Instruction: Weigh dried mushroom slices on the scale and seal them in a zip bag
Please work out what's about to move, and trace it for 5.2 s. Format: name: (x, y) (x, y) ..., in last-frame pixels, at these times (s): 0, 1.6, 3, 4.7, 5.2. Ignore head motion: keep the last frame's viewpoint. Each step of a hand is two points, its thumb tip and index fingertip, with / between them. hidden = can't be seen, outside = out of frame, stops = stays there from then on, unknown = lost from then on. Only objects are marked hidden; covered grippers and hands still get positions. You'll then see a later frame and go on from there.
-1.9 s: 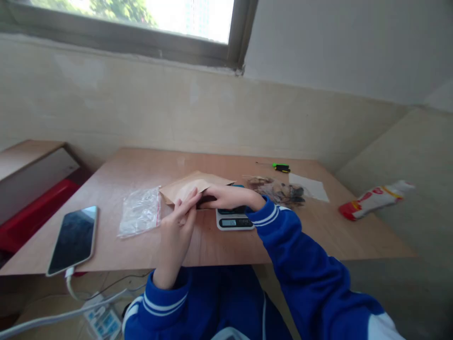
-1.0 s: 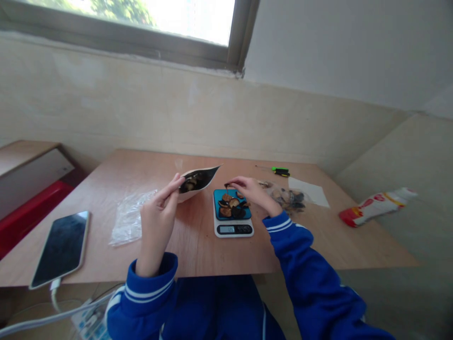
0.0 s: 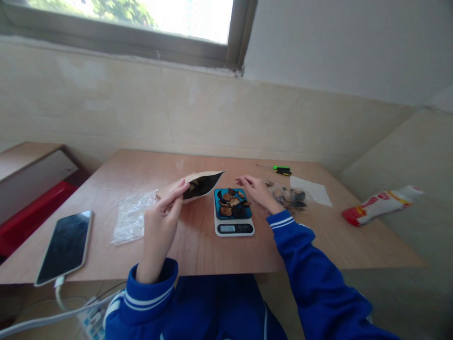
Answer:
brown paper pouch with red label: (198, 186) (188, 190) (193, 167) stops
clear zip bag with red seal: (131, 216) (131, 216) (142, 194) (221, 210) (222, 204)
left hand: (182, 196)/(189, 185) (192, 203)/(201, 193) (135, 209)/(136, 198) (204, 211)/(203, 220) (206, 199)/(201, 211)
right hand: (240, 178)/(235, 181) (190, 200)/(186, 201) (264, 232)/(251, 230) (239, 213)/(234, 203) (247, 199)/(244, 192)

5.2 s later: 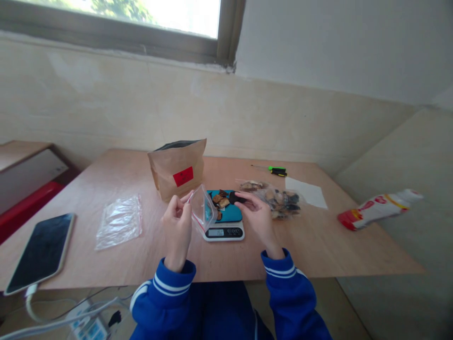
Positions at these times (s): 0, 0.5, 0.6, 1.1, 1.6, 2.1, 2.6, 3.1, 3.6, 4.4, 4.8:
clear zip bag with red seal: (201, 210) (194, 205) (192, 205) (188, 206) (197, 207) (196, 206) (189, 206) (190, 206) (186, 211) (187, 211) (192, 209)
bunch of dark dried mushroom slices: (222, 201) (222, 201) (222, 201) (220, 204) (213, 190) (190, 208) (183, 209) (184, 209) (182, 211) (183, 212) (187, 212)
left hand: (190, 202)/(183, 215) (182, 201)/(180, 210) (180, 202)/(178, 210) (174, 203)/(173, 212) (186, 203)/(184, 210) (181, 203)/(182, 208) (174, 204)/(174, 210) (176, 204)/(175, 210) (173, 206)/(172, 214) (174, 206)/(173, 214) (179, 205)/(178, 212)
right hand: (235, 202)/(232, 195) (223, 198)/(217, 188) (216, 209)/(214, 196) (217, 215)/(215, 203) (221, 193)/(216, 183) (223, 187)/(212, 189) (212, 203)/(206, 198) (216, 186)/(215, 182) (211, 203)/(214, 189) (218, 200)/(214, 197) (213, 186)/(210, 180)

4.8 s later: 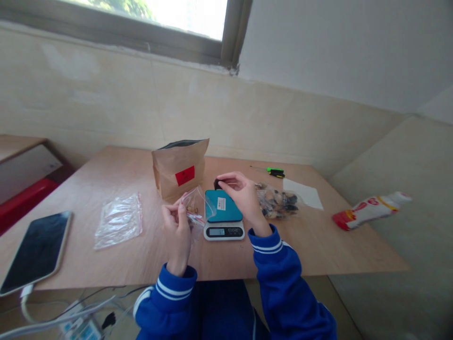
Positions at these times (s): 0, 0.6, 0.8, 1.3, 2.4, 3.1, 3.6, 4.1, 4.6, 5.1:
clear zip bag with red seal: (195, 209) (199, 212) (202, 214) (202, 217) (220, 241) (221, 245) (222, 242) (222, 237) (223, 246) (225, 251)
bunch of dark dried mushroom slices: (193, 212) (198, 217) (202, 220) (201, 218) (220, 250) (220, 254) (221, 250) (222, 241) (221, 251) (227, 255)
left hand: (182, 204)/(181, 211) (184, 207)/(183, 213) (188, 207)/(187, 214) (181, 216)/(191, 217) (189, 220)/(191, 223) (186, 223)/(188, 224) (192, 223)/(194, 225) (193, 223)/(193, 225) (209, 237)/(211, 234) (220, 243)/(220, 238)
right hand: (216, 186)/(213, 180) (234, 196)/(229, 194) (230, 187)/(226, 175) (212, 234)/(222, 200) (248, 225)/(241, 226) (257, 222)/(248, 223) (246, 225)/(241, 221) (243, 226)/(239, 228) (232, 238)/(232, 233) (237, 238)/(234, 245)

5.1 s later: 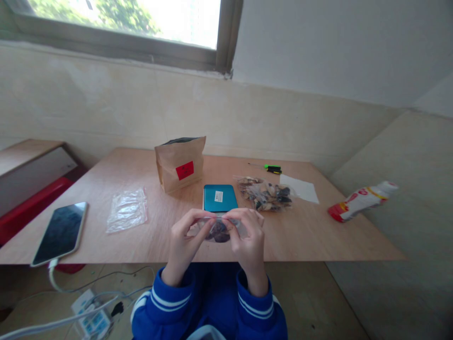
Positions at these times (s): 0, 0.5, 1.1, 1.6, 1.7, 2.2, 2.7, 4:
clear zip bag with red seal: (217, 228) (217, 224) (213, 223) (208, 229) (208, 230) (205, 231) (203, 232) hidden
bunch of dark dried mushroom slices: (218, 231) (217, 229) (213, 225) (208, 234) (207, 233) (204, 236) (200, 240) hidden
left hand: (213, 221)/(213, 218) (213, 220)/(214, 218) (202, 219)/(203, 216) (199, 219)/(201, 218) (197, 218)/(199, 219) (184, 213)/(188, 217) (174, 208)/(175, 209) (181, 144)/(180, 129)
right hand: (227, 217)/(224, 223) (221, 216)/(219, 218) (220, 214)/(218, 218) (215, 218)/(215, 221) (219, 218)/(218, 225) (224, 217)/(220, 225) (226, 222)/(219, 220) unknown

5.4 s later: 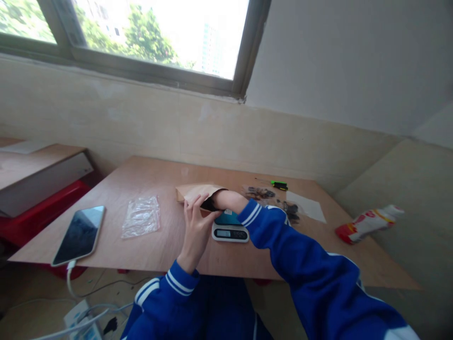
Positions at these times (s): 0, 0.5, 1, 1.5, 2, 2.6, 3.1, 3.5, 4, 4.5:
brown paper pouch with red label: (197, 195) (203, 199) (205, 199) (198, 200) (213, 188) (213, 187) (214, 188) (214, 189) (213, 189) (197, 188)
handful of pale dried mushroom slices: hidden hidden hidden (210, 202) (250, 186) (231, 210) (231, 209) (231, 209) (231, 209) (228, 207)
small dark mushroom slice: hidden hidden hidden hidden hidden hidden (248, 233) (253, 217) (240, 212) hidden
left hand: (215, 215)/(222, 212) (217, 225)/(225, 222) (217, 220)/(214, 217) (200, 215)/(197, 200) (201, 194)/(199, 185) (203, 193)/(200, 185) (202, 194)/(200, 187) (202, 196)/(201, 189) (197, 193)/(199, 189) (182, 184)/(185, 182)

